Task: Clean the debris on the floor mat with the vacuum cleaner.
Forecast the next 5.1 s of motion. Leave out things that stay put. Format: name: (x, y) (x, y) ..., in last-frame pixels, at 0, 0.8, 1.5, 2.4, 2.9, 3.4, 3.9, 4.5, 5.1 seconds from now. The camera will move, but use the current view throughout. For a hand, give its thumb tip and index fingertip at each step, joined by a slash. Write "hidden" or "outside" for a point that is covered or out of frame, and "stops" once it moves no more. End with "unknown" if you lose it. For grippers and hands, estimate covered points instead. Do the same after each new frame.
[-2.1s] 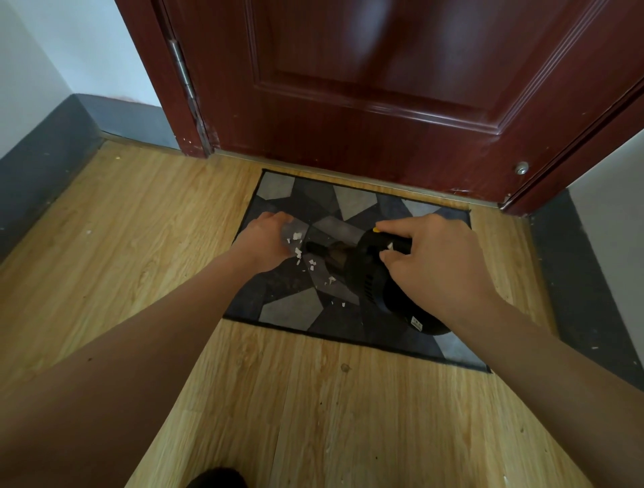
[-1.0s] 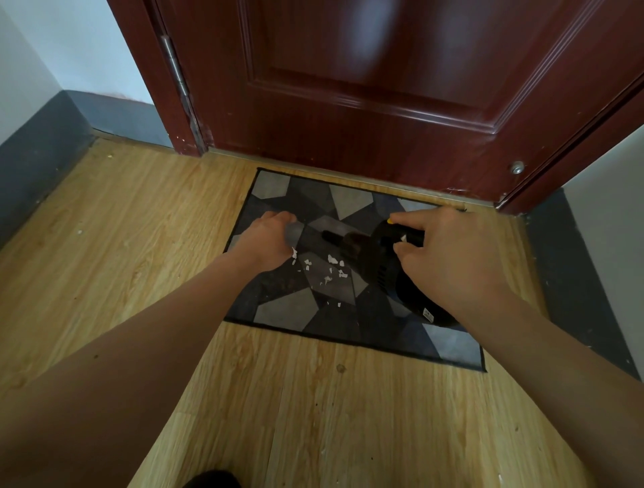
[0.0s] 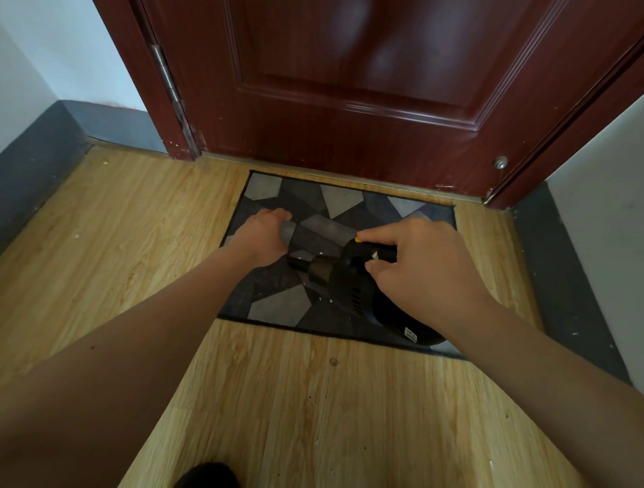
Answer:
black handheld vacuum cleaner: (362, 285) (410, 279) (456, 287) (487, 308) (510, 328) (541, 320) (529, 322) (531, 325) (552, 323)
black crevice nozzle: (299, 263) (349, 254) (392, 259) (420, 277) (435, 293) (476, 281) (460, 287) (467, 286) (499, 283)
left hand: (286, 246)/(289, 214) (307, 252)/(311, 225) (328, 250)/(338, 216) (354, 257)/(368, 223) (366, 262)/(382, 232) (377, 266)/(393, 236) (376, 266)/(392, 235) (429, 270)/(439, 242) (450, 269)/(468, 243)
right hand: (370, 256)/(353, 233) (426, 253)/(411, 225) (481, 260)/(459, 240) (515, 283)/(492, 258) (541, 299)/(520, 266) (580, 295)/(557, 265) (569, 293)/(548, 263) (563, 296)/(541, 269) (586, 300)/(561, 278)

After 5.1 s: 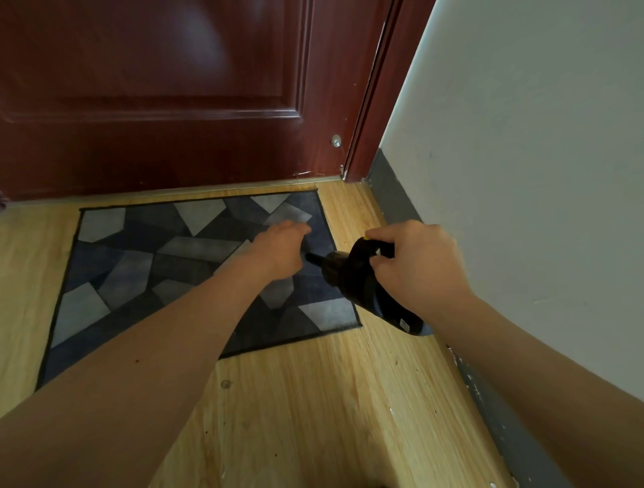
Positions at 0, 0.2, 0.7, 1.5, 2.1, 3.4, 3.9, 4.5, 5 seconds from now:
black handheld vacuum cleaner: (364, 281) (367, 278) (342, 281) (253, 294) (236, 298) (253, 333) (229, 322) (178, 353) (149, 362)
black crevice nozzle: (315, 260) (321, 257) (291, 261) (186, 289) (164, 297) (170, 344) (152, 327) (86, 366) (53, 376)
left hand: (298, 256)/(310, 225) (300, 255)/(312, 225) (256, 256)/(270, 222) (170, 270)/(180, 232) (163, 274)/(173, 233) (166, 277)/(179, 236) (146, 289)/(157, 252) (113, 292)/(120, 265) (104, 296)/(111, 264)
right hand: (380, 252)/(362, 239) (383, 252)/(367, 240) (356, 251)/(337, 236) (260, 266)/(238, 252) (240, 270)/(216, 246) (247, 297)/(219, 275) (232, 292)/(203, 271) (174, 321)/(148, 311) (151, 330)/(122, 323)

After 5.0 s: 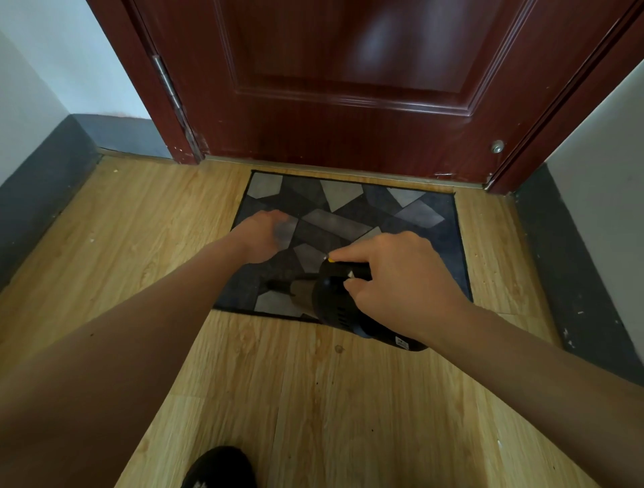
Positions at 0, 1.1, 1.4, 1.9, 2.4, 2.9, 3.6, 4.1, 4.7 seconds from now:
black handheld vacuum cleaner: (342, 300) (408, 270) (418, 276) (438, 312) (484, 351) (575, 343) (591, 338) (545, 290) (434, 297)
black crevice nozzle: (279, 286) (350, 249) (361, 258) (391, 279) (441, 299) (568, 280) (593, 279) (535, 235) (386, 249)
left hand: (281, 241)/(287, 217) (305, 248)/(317, 223) (308, 247)/(321, 219) (359, 259)/(376, 231) (378, 266)/(399, 243) (418, 273)/(435, 257) (434, 270)/(452, 250) (405, 261)/(423, 238) (337, 249)/(352, 225)
right hand: (351, 275)/(327, 263) (426, 248)/(403, 224) (436, 248)/(412, 224) (462, 297)/(440, 277) (519, 348)/(497, 311) (627, 352)/(602, 310) outside/(624, 301) (591, 290)/(574, 259) (461, 286)/(448, 256)

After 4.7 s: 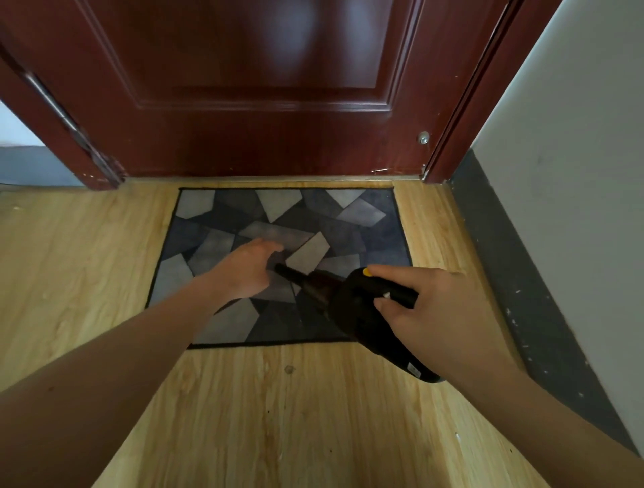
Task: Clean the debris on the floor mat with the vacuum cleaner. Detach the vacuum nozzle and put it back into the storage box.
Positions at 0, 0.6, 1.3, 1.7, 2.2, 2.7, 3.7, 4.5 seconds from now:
black handheld vacuum cleaner: (360, 310) (304, 293) (267, 298) (196, 341) (144, 411) (153, 413) (183, 405) (164, 396)
black crevice nozzle: (289, 273) (214, 248) (148, 260) (54, 327) outside outside (7, 391) (8, 389)
grey geometric-patterned floor mat: (287, 259) (287, 259) (287, 259) (287, 259) (287, 259) (287, 259) (292, 255) (301, 235)
left hand: (267, 267)/(282, 239) (238, 277)/(246, 261) (235, 315)/(246, 254) (160, 363)/(174, 317) (103, 439)/(120, 384) (113, 449)/(135, 377) (244, 339)/(259, 282) (191, 318)/(197, 286)
right hand: (381, 297)/(365, 266) (322, 291)/(316, 261) (283, 284)/(277, 244) (214, 325)/(205, 300) (168, 379)/(160, 360) (185, 374)/(182, 368) (322, 326)/(308, 278) (200, 361)/(205, 352)

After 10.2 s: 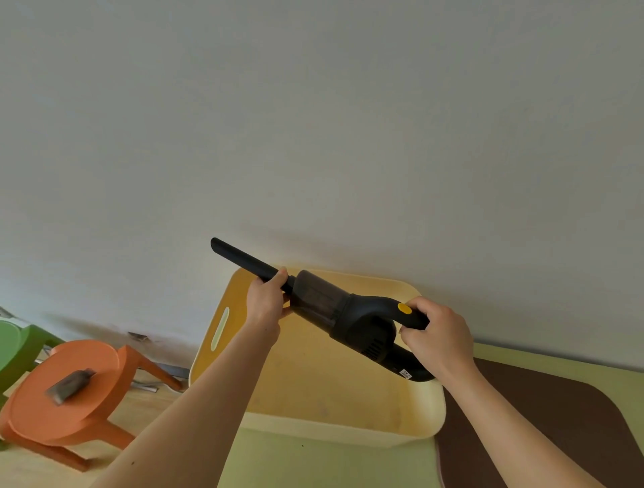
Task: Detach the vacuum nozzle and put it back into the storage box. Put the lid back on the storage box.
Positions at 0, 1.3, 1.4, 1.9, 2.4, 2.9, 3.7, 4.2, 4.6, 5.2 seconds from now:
black handheld vacuum cleaner: (362, 324) (332, 328) (325, 328) (351, 312) (340, 330) (324, 355) (321, 355) (324, 350) stops
black crevice nozzle: (248, 262) (217, 249) (213, 247) (245, 237) (305, 385) (278, 411) stops
left hand: (284, 271)/(280, 275) (234, 247)/(248, 253) (227, 245)/(241, 252) (257, 256)/(256, 256) (286, 382)/(292, 371) (296, 341)/(288, 339) (317, 339)/(313, 323) (480, 365)/(476, 335) (535, 433)/(503, 386) (494, 390)/(484, 359)
right hand: (408, 330)/(401, 320) (386, 336)/(378, 328) (380, 337)/(373, 330) (396, 327)/(388, 317) (383, 325)/(366, 313) (362, 347)/(348, 337) (365, 339)/(352, 313) (515, 370)/(499, 344) (619, 458)/(599, 420) (545, 413)/(531, 380)

